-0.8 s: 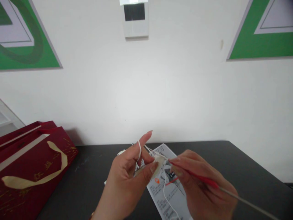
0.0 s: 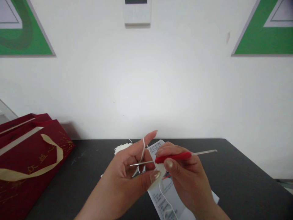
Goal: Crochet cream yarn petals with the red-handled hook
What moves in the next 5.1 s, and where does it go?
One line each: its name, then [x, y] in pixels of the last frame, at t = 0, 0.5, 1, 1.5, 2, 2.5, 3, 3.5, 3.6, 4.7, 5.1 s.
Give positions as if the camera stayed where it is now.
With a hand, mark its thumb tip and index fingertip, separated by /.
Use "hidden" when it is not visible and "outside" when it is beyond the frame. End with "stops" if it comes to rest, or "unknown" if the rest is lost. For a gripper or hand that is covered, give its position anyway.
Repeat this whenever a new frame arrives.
red-handled crochet hook: [174, 157] [177, 159] [177, 157] [172, 152] [174, 147] [172, 146] [177, 148] [182, 144] [181, 144] [176, 144] [184, 147]
cream crocheted petal: [158, 174] [157, 176] [157, 169] [159, 170] [158, 169] [158, 169] [159, 170] [161, 172] [160, 171] [158, 177] [165, 188]
left hand: [162, 167]/[157, 133] [161, 163]/[155, 132] [165, 165]/[150, 126] [161, 167]/[154, 131] [159, 167]/[156, 134] [162, 167]/[158, 133] [161, 170]/[158, 135] [165, 172]/[163, 139] [163, 169]/[159, 137] [167, 173]/[164, 147] [166, 186]/[168, 153]
right hand: [164, 159]/[162, 155] [159, 165]/[162, 160] [161, 163]/[166, 159] [169, 150]/[168, 151] [170, 141]/[165, 146] [170, 139]/[165, 147] [172, 143]/[172, 151] [181, 136]/[176, 146] [180, 136]/[175, 144] [178, 135]/[172, 147] [186, 137]/[181, 153]

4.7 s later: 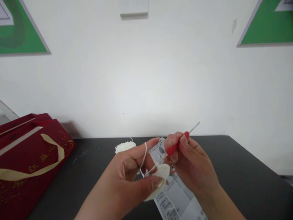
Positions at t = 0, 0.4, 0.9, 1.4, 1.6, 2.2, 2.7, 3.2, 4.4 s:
red-handled crochet hook: [178, 143] [187, 146] [193, 148] [205, 155] [211, 165] [206, 173] [203, 178] [187, 163] [226, 199]
cream crocheted petal: [158, 178] [166, 190] [167, 193] [164, 191] [163, 189] [146, 169] [142, 163] [149, 156] [150, 168]
left hand: [167, 174]/[164, 146] [167, 188]/[169, 152] [169, 190]/[173, 153] [167, 185]/[169, 151] [167, 183]/[170, 156] [149, 161]/[150, 134] [145, 154]/[144, 133] [150, 147]/[138, 128] [152, 162]/[155, 147]
right hand: [179, 133]/[173, 146] [189, 135]/[183, 152] [196, 137]/[189, 155] [209, 153]/[197, 166] [210, 166]/[195, 174] unknown

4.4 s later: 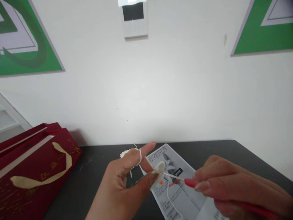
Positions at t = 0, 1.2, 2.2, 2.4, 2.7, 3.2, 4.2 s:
red-handled crochet hook: [224, 199] [190, 152] [208, 164] [211, 170] [218, 176] [229, 191] [188, 148]
cream crocheted petal: [156, 173] [156, 162] [152, 198] [154, 209] [158, 219] outside [159, 167]
left hand: [158, 167]/[159, 153] [157, 159]/[153, 139] [161, 201]/[165, 159] [163, 216]/[170, 166] outside/[176, 176] outside/[184, 186] [161, 166]/[163, 143]
right hand: [214, 207]/[202, 191] [188, 149]/[183, 150] [208, 166]/[201, 167] [213, 172]/[204, 175] [222, 182]/[212, 184] [233, 191]/[229, 212] [186, 142]/[181, 146]

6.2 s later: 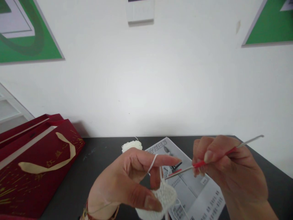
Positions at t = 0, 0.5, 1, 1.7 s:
red-handled crochet hook: [214, 157] [224, 170] [226, 165] [208, 149]
cream crocheted petal: [159, 200] [165, 212] [166, 212] [167, 191]
left hand: outside/[175, 163] outside/[185, 181] outside/[185, 183] [175, 187]/[176, 187]
right hand: [221, 159]/[214, 160] [234, 175]/[224, 177] [233, 166]/[223, 169] [210, 145]/[205, 150]

